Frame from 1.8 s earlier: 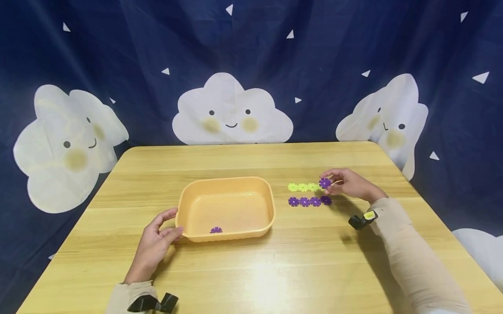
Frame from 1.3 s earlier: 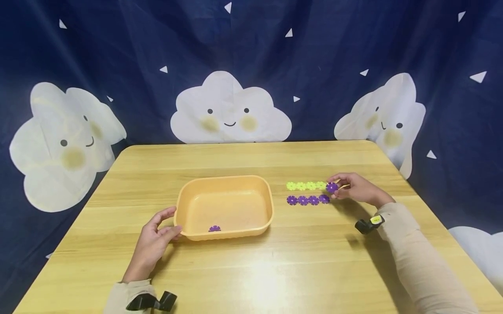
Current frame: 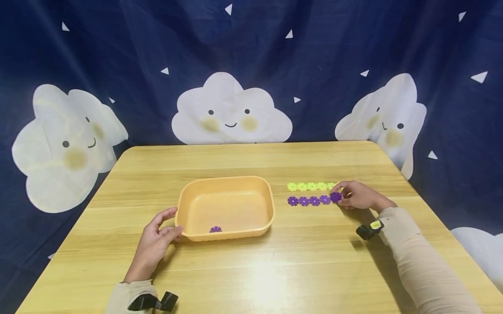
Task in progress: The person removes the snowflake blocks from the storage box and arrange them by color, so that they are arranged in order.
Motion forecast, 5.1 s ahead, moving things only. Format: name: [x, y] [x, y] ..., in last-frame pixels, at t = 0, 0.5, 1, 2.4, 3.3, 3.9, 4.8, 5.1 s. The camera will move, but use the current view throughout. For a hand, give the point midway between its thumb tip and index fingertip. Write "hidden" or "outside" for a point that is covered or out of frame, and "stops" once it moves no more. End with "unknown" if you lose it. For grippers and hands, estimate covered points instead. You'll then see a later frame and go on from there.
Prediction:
right hand: [335, 201] [337, 200] [337, 200] [310, 196] [272, 188] [246, 190] [231, 196] [221, 207]

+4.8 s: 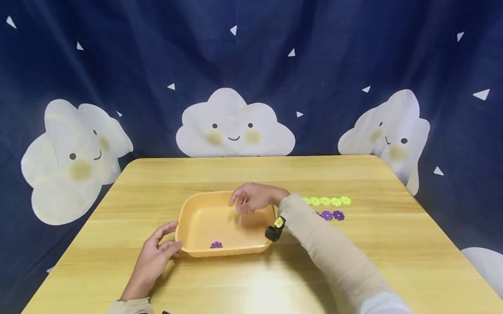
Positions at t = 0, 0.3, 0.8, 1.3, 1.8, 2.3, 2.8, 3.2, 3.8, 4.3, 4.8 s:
purple snowflake block: [216, 246] [216, 246] [216, 246] [215, 230] [217, 226] [217, 226] [218, 226] [219, 224] [227, 212] [241, 202] [259, 196]
right hand: [233, 209] [223, 219] [211, 237] [213, 230] [218, 223] [215, 227] [217, 228] [221, 223] [223, 212] [238, 203] [257, 197]

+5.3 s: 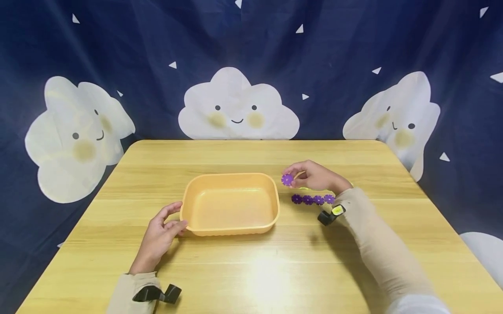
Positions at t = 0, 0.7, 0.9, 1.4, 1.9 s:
purple snowflake block: [288, 180] [325, 189] [331, 190] [348, 194] [353, 197]
right hand: [286, 181] [323, 190] [331, 192] [349, 196] [353, 200]

